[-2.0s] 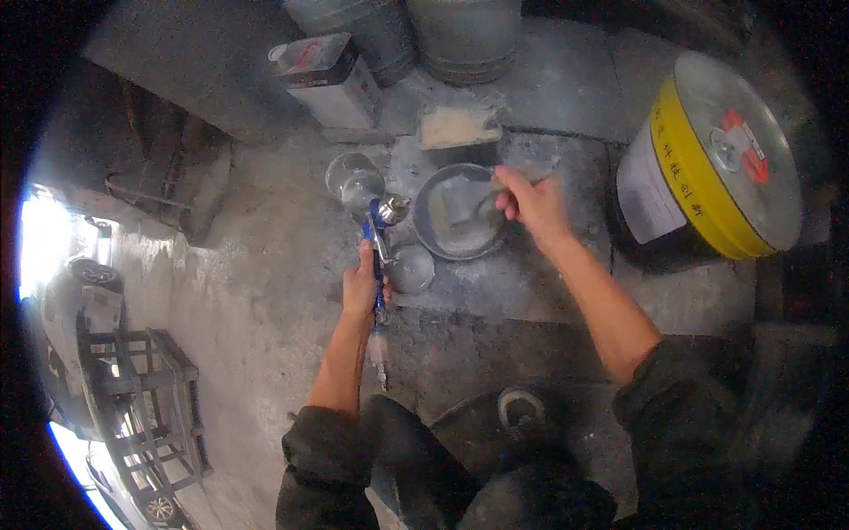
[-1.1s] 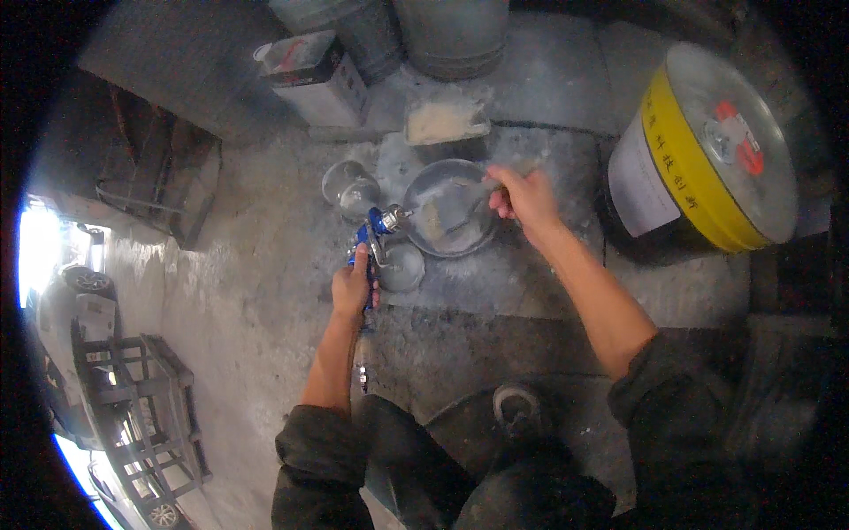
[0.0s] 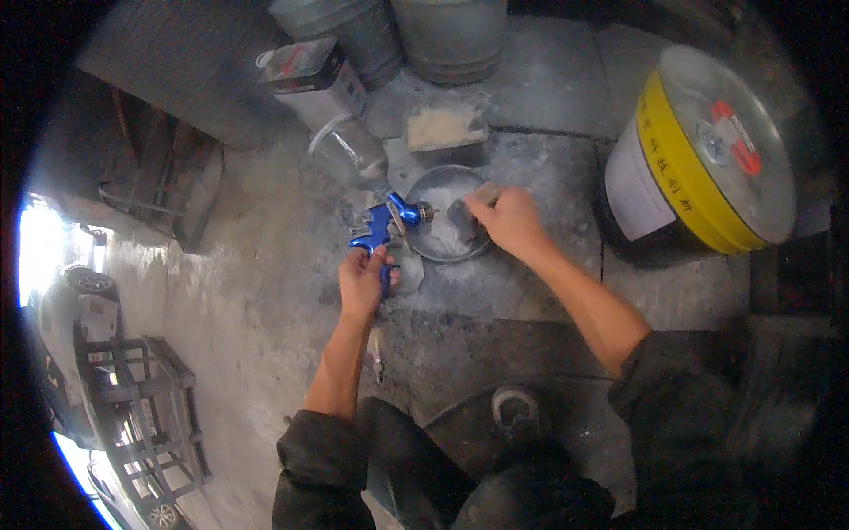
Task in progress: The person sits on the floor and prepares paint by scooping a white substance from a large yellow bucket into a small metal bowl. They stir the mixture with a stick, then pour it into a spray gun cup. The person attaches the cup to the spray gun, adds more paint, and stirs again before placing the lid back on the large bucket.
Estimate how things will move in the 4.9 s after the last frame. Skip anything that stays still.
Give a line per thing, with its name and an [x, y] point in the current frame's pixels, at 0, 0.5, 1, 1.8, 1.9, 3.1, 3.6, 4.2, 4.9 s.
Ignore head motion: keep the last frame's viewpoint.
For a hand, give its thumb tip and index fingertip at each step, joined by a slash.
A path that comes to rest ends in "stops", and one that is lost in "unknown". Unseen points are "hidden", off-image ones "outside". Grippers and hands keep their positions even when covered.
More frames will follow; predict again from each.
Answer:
blue spray gun with cup: [381, 219] [389, 215] [382, 222] [390, 264] [394, 261] [400, 271] [387, 273] [373, 247] [365, 286]
paint brush: [471, 207] [463, 224] [455, 199] [459, 206] [456, 207] [452, 179] [460, 215] [467, 198] [422, 184]
left hand: [382, 247]/[383, 255] [399, 240]/[399, 246] [383, 258]/[379, 259] [351, 263]/[367, 254] [356, 258]/[369, 250] [367, 265]/[372, 260] [343, 290]/[357, 269] [360, 277]/[362, 290] [342, 291]/[328, 315]
right hand: [473, 200]/[485, 203] [471, 215]/[474, 216] [481, 173]/[478, 189] [461, 189]/[465, 194] [456, 193]/[456, 201] [439, 148]/[459, 160] [463, 221]/[465, 210] [474, 175]/[480, 191] [435, 157]/[434, 165]

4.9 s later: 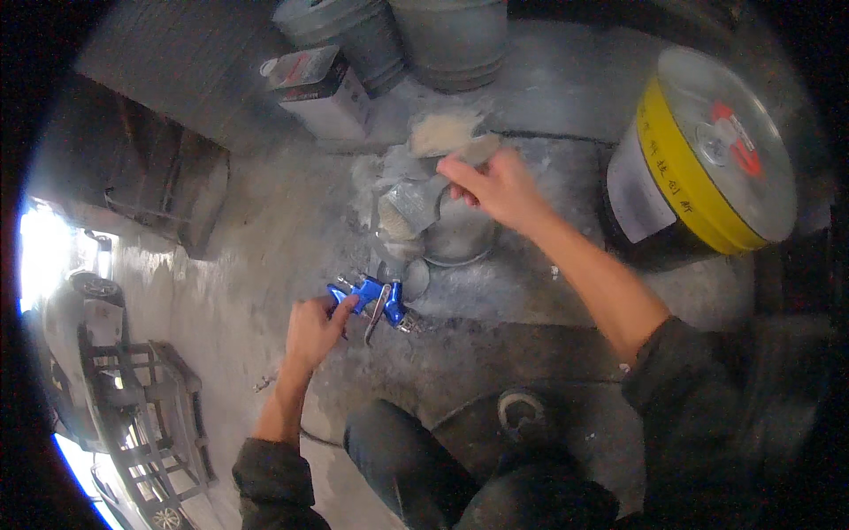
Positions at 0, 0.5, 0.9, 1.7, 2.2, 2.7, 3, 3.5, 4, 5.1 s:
blue spray gun with cup: [374, 293] [352, 309] [350, 310] [357, 311] [339, 302] [337, 304] [349, 300] [341, 315] [334, 288] [318, 248]
paint brush: [431, 192] [484, 202] [488, 221] [459, 231] [474, 202] [474, 233] [448, 251] [446, 255] [466, 249] [484, 201]
left hand: [352, 298]/[338, 321] [332, 324]/[316, 323] [332, 332]/[321, 323] [336, 328]/[325, 318] [325, 327]/[314, 321] [324, 329]/[309, 324] [333, 322]/[320, 314] [324, 333]/[312, 324] [311, 324]/[307, 307] [301, 291]/[294, 268]
right hand: [444, 166]/[443, 174] [485, 189]/[497, 197] [498, 201]/[500, 215] [482, 207]/[474, 212] [485, 206]/[483, 199] [503, 236]/[493, 223] [439, 269]/[436, 257] [478, 274]/[461, 264] [473, 255]/[470, 247] [490, 201]/[493, 192]

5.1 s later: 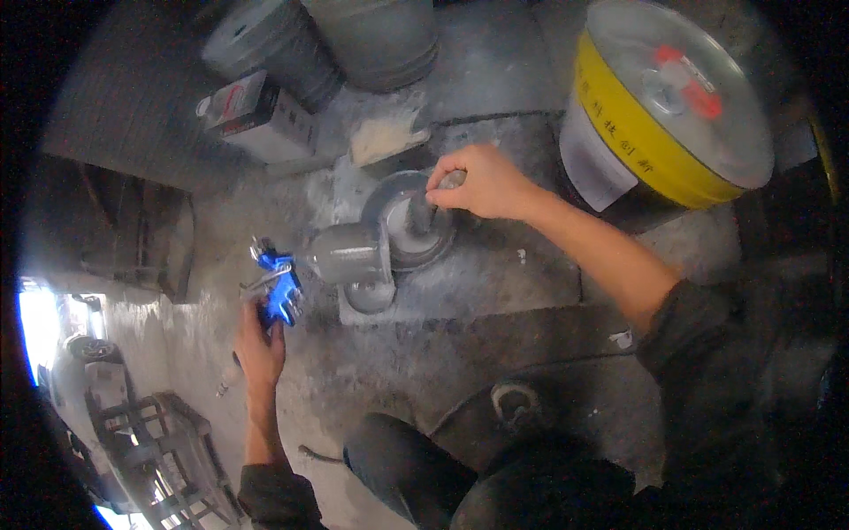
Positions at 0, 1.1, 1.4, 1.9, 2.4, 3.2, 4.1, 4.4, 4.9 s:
blue spray gun with cup: [281, 280] [318, 315] [306, 315] [299, 296] [260, 272] [319, 376] [381, 407] [394, 404] [404, 410]
paint brush: [430, 203] [396, 249] [398, 267] [423, 229] [433, 218] [430, 222] stops
yellow and black drum: [661, 117] [661, 117] [661, 117] [661, 117] [661, 117] [661, 117] [646, 126] [629, 203] [533, 302]
left hand: [273, 325]/[262, 304] [312, 337]/[296, 340] [302, 341]/[283, 342] [294, 321]/[277, 317] [255, 318]/[243, 299] [326, 399]/[320, 412] [389, 410]/[379, 397] [402, 411]/[393, 403] [397, 425]/[397, 418]
right hand: [435, 202]/[438, 191] [386, 248]/[390, 252] [401, 273]/[390, 261] [413, 243]/[415, 230] [438, 221]/[447, 211] [448, 223]/[444, 198] [682, 35]/[678, 50] [634, 154]/[641, 190] [440, 360]/[446, 384]

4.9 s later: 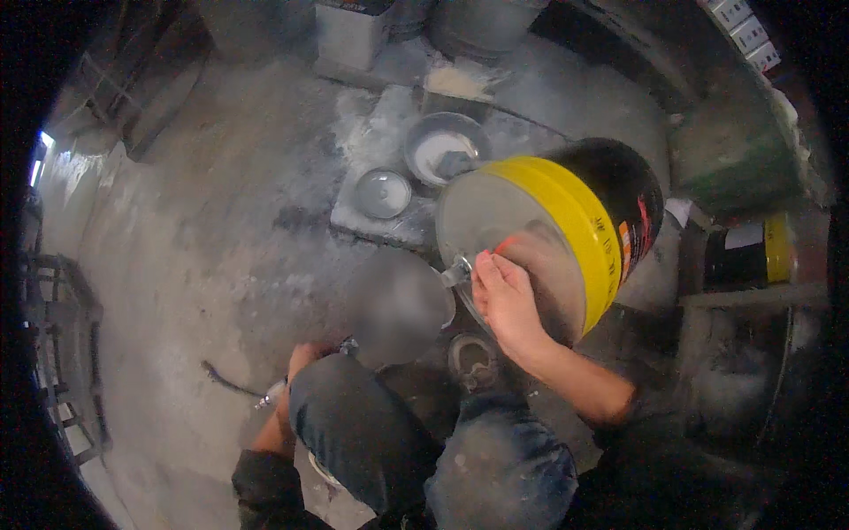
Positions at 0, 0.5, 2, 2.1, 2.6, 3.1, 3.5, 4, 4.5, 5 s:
blue spray gun with cup: [348, 346] [353, 340] [349, 333] [344, 332] [309, 353] [301, 376] [304, 364] [316, 333] [337, 326] [340, 314]
round grey cup lid: [382, 195] [382, 195] [382, 195] [382, 195] [382, 195] [370, 198] [313, 206] [337, 261] [363, 296] [369, 284]
yellow and black drum: [550, 241] [540, 244] [649, 184] [643, 176] [636, 174] stops
left hand: [337, 360]/[335, 354] [331, 363]/[327, 361] [347, 348]/[337, 342] [343, 346]/[332, 340] [304, 366]/[301, 362] [305, 384]/[301, 379] [310, 375]/[306, 370] [322, 353]/[311, 361] [336, 347]/[324, 347] [333, 335]/[326, 328]
right hand: [478, 253]/[473, 282] [453, 267]/[446, 294] [699, 157]/[686, 158] [707, 146]/[695, 147] [503, 214]/[510, 182] [367, 224]/[401, 171] [345, 233]/[324, 169] [385, 280]/[314, 221] [422, 315]/[342, 280] [413, 304]/[355, 266]

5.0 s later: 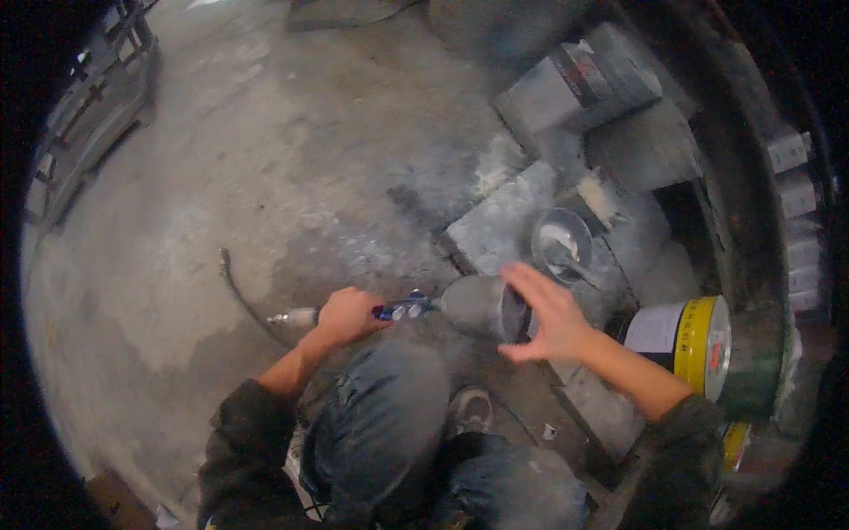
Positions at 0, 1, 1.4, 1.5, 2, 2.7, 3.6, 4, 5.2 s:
blue spray gun with cup: [406, 309] [475, 247] [496, 235] [470, 221] [471, 240] [597, 159] [692, 270] [703, 323] [664, 279]
round grey cup lid: [516, 311] [504, 175] [497, 135] [496, 126] [506, 152] [690, 144] [770, 265] [779, 322] [746, 267]
air hose with metal coupler: [239, 297] [229, 274] [252, 301] [199, 300] [274, 338] [421, 293] [486, 361] [493, 336] [583, 417]
left hand: [388, 321]/[383, 311] [274, 243]/[260, 234] [236, 275]/[229, 268] [221, 278]/[214, 276] [313, 266]/[313, 271] [429, 298]/[419, 279] [566, 390]/[546, 381] [592, 391]/[563, 388] [656, 245]/[644, 237]
right hand: [511, 344]/[501, 289] [469, 249]/[479, 258] [483, 246]/[495, 252] [474, 239]/[486, 245] [458, 248]/[468, 255] [575, 157]/[582, 175] [679, 266]/[674, 257] [694, 311]/[692, 313] [648, 282]/[642, 266]

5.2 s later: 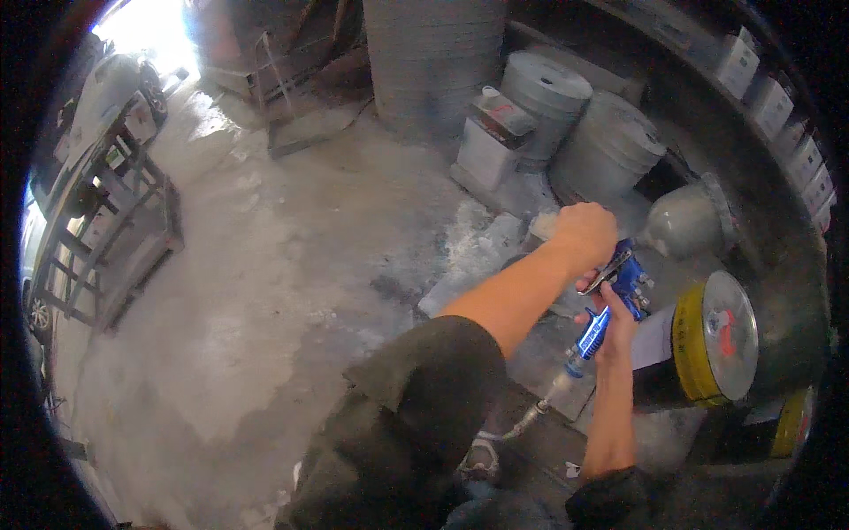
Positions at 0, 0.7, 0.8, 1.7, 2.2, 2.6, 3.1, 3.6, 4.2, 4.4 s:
blue spray gun with cup: [624, 272] [629, 275] [639, 275] [637, 262] [627, 256] [529, 359] [494, 402] [473, 419] [524, 403] [546, 403]
round grey cup lid: [718, 213] [725, 228] [729, 233] [712, 271] [722, 194] [552, 289] [512, 327] [465, 368] [510, 337] [523, 322]
air hose with metal coupler: [511, 431] [486, 428] [482, 414] [405, 376] [348, 356] [313, 332] stops
left hand: [603, 242]/[591, 239] [577, 272]/[565, 258] [562, 298]/[551, 289] [514, 377]/[508, 352] [434, 342]/[430, 325] [342, 283]/[325, 264] [429, 328]/[415, 291] [442, 397]/[496, 354] [521, 369]/[499, 316] [547, 333]/[512, 315]
right hand: [602, 282]/[596, 268] [620, 280]/[613, 279] [624, 281]/[617, 276] [640, 267]/[632, 291] [610, 271]/[613, 284] [519, 379]/[527, 375] [491, 429]/[498, 427] [478, 438]/[486, 423] [522, 424]/[531, 395] [541, 422]/[554, 394]

